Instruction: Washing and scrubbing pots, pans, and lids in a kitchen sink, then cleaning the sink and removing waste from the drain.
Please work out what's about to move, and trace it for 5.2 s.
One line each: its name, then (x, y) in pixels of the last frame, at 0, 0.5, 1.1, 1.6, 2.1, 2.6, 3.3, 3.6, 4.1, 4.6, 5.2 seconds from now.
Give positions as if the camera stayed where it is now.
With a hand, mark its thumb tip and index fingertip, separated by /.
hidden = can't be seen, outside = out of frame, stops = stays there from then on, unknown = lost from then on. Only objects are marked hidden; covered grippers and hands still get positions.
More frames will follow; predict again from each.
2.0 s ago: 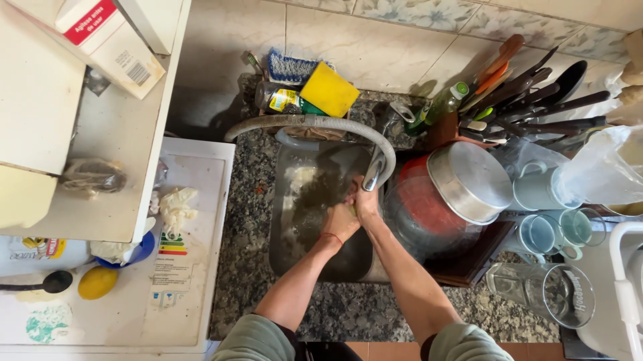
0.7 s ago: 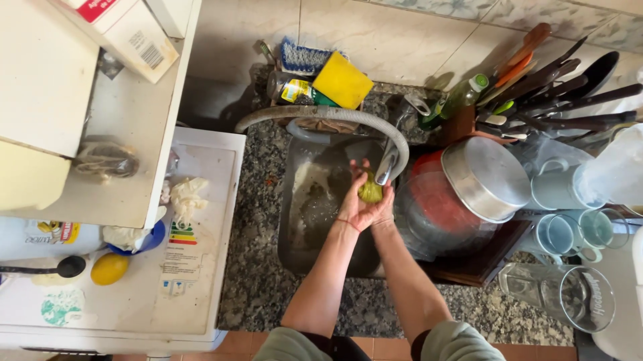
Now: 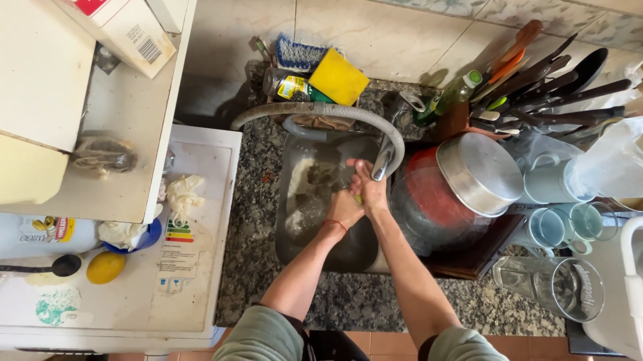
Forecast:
yellow-green dishcloth: (357, 197) (342, 189) (354, 202) (336, 203) (352, 153) (311, 152) (312, 152) (304, 170) (310, 256) (356, 196) (366, 243)
left hand: (365, 199)/(360, 197) (359, 207)/(347, 201) (347, 180)/(342, 175) (376, 172)/(372, 171) (332, 204)/(330, 196) (314, 189)/(316, 184) (316, 206)/(318, 204) (300, 194)/(303, 191) (320, 203)/(324, 199) (328, 210)/(330, 206) (331, 212)/(335, 210)
right hand: (354, 164)/(347, 164) (352, 174)/(361, 164) (359, 178)/(362, 172) (361, 203)/(354, 201) (356, 143)/(375, 148) (291, 162)/(296, 145) (313, 137)/(314, 131) (302, 176)/(294, 186) (307, 260)/(302, 256) (378, 217)/(367, 209) (384, 267)/(376, 261)

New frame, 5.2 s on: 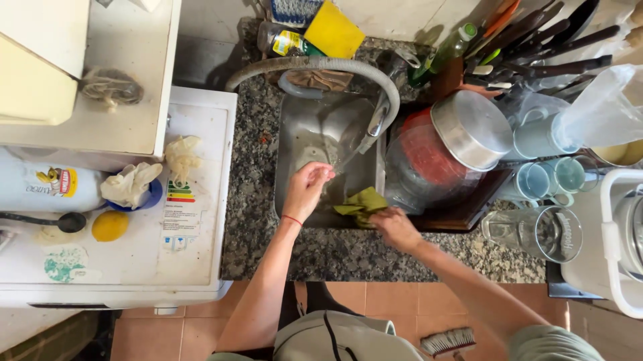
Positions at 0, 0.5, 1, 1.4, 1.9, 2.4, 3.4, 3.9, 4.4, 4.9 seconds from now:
yellow-green dishcloth: (362, 205) (330, 185) (349, 130) (334, 186) (293, 216) (301, 110) (331, 214) (287, 157) (289, 215) (355, 218)
left hand: (328, 170)/(331, 169) (312, 171)/(315, 170) (311, 179)/(314, 178) (308, 176)/(311, 175) (287, 166)/(292, 164) (284, 174)/(288, 171) (277, 155)/(283, 152) (274, 164)/(280, 160) (289, 162)/(295, 159) (317, 152)/(322, 150)
right hand: (379, 226)/(371, 221) (324, 173)/(325, 161) (359, 147)/(355, 133) (355, 219)/(352, 213) (275, 208)/(275, 202) (294, 125)/(297, 113) (341, 234)/(345, 232) (289, 158)/(281, 155) (282, 196)/(278, 201) (378, 242)/(373, 232)

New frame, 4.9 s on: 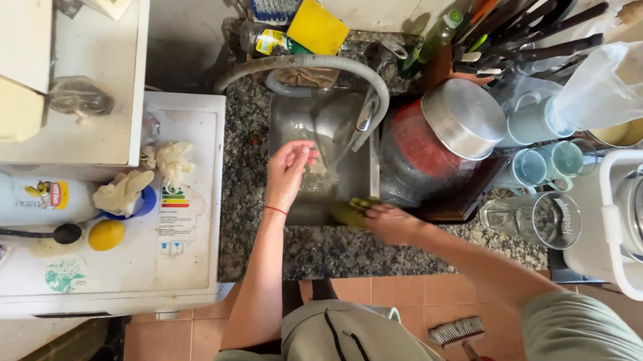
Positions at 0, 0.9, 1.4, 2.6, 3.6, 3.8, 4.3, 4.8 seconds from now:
yellow-green dishcloth: (354, 212) (328, 192) (347, 148) (348, 136) (343, 121) (342, 118) (341, 138) (348, 147)
left hand: (308, 148)/(314, 145) (315, 166)/(320, 168) (348, 128)/(354, 136) (365, 154)/(364, 156) (365, 122)/(371, 123) (354, 111)/(362, 115) (340, 136)/(349, 133) (365, 157)/(367, 160)
right hand: (377, 234)/(373, 225) (335, 181)/(334, 162) (346, 151)/(343, 137) (342, 124)/(334, 112) (363, 130)/(358, 126) (366, 128)/(362, 114) (355, 114)/(344, 113) (335, 129)/(325, 117)

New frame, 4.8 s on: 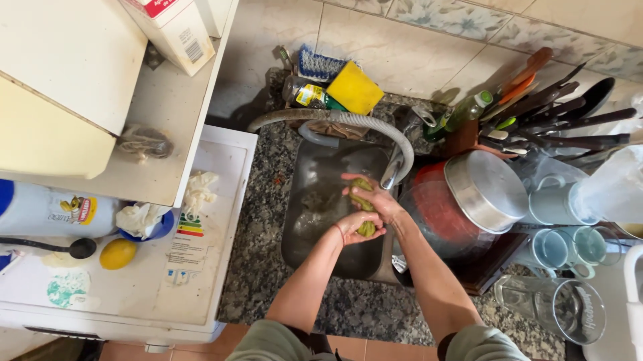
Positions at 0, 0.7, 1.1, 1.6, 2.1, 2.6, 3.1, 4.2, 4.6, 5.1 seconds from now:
yellow-green dishcloth: (364, 206) (365, 211) (349, 214) (338, 237) (327, 252) (326, 252) (325, 252) (324, 243) (316, 226) (317, 228)
left hand: (380, 218)/(380, 220) (367, 216)/(363, 216) (354, 236)/(345, 222) (342, 252)/(329, 237) (330, 262)/(312, 266) (333, 256)/(313, 266) (332, 256)/(313, 263) (327, 248)/(312, 253) (318, 240)/(305, 235) (318, 242)/(305, 234)
right hand: (354, 188)/(346, 173) (373, 175)/(368, 185) (362, 188)/(362, 183) (352, 203)/(350, 200) (330, 216)/(329, 204) (327, 220)/(321, 211) (329, 216)/(327, 213) (284, 188)/(271, 169) (332, 205)/(329, 201) (327, 223)/(326, 219)

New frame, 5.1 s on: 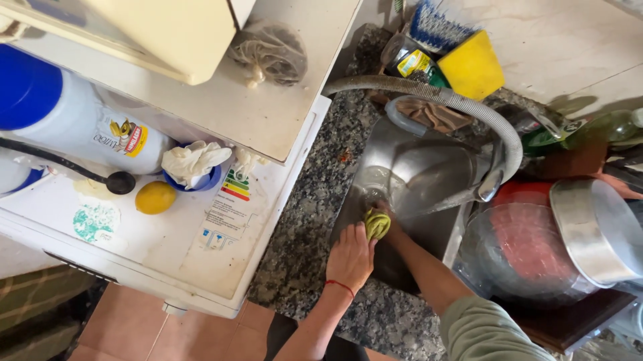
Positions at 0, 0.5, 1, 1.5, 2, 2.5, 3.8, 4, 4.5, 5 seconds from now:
yellow-green dishcloth: (377, 224) (377, 227) (426, 201) (442, 204) (454, 201) (433, 212) (419, 226) (425, 204) (402, 162) (359, 152)
left hand: (375, 240)/(362, 227) (374, 241)/(362, 232) (419, 198)/(411, 200) (441, 189)/(448, 180) (457, 205)/(448, 191) (433, 182)/(441, 191) (407, 200)/(413, 206) (410, 191)/(411, 190) (383, 211)/(380, 204) (371, 207)/(376, 205)
right hand: (367, 216)/(366, 212) (368, 217)/(370, 209) (433, 200)/(434, 192) (454, 202)/(461, 188) (454, 212)/(453, 210) (455, 206)/(442, 208) (438, 210)/(440, 204) (428, 195)/(437, 180) (407, 153)/(414, 150) (359, 157)/(360, 138)

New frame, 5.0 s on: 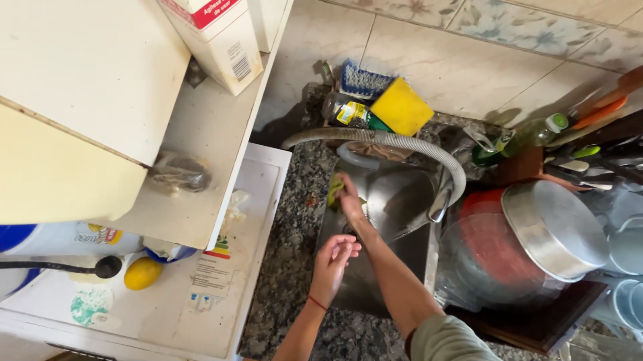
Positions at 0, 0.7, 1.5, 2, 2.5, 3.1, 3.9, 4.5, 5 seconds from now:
yellow-green dishcloth: (336, 190) (348, 226) (342, 213) (338, 201) (349, 292) (392, 261) (409, 242) (411, 237) (416, 204)
left hand: (349, 245)/(354, 241) (344, 254)/(349, 252) (349, 259)/(354, 258) (334, 254)/(340, 250) (349, 245)/(356, 244) (373, 249)/(375, 246) (383, 203)/(402, 218) (408, 223)/(416, 221) (422, 218)/(417, 226)
right hand: (337, 194)/(335, 176) (347, 187)/(341, 153) (338, 243)/(333, 217) (337, 198)/(334, 193) (360, 299)/(348, 291) (406, 268)/(403, 246) (424, 250)/(424, 235) (427, 220)/(411, 199) (410, 194)/(408, 192)

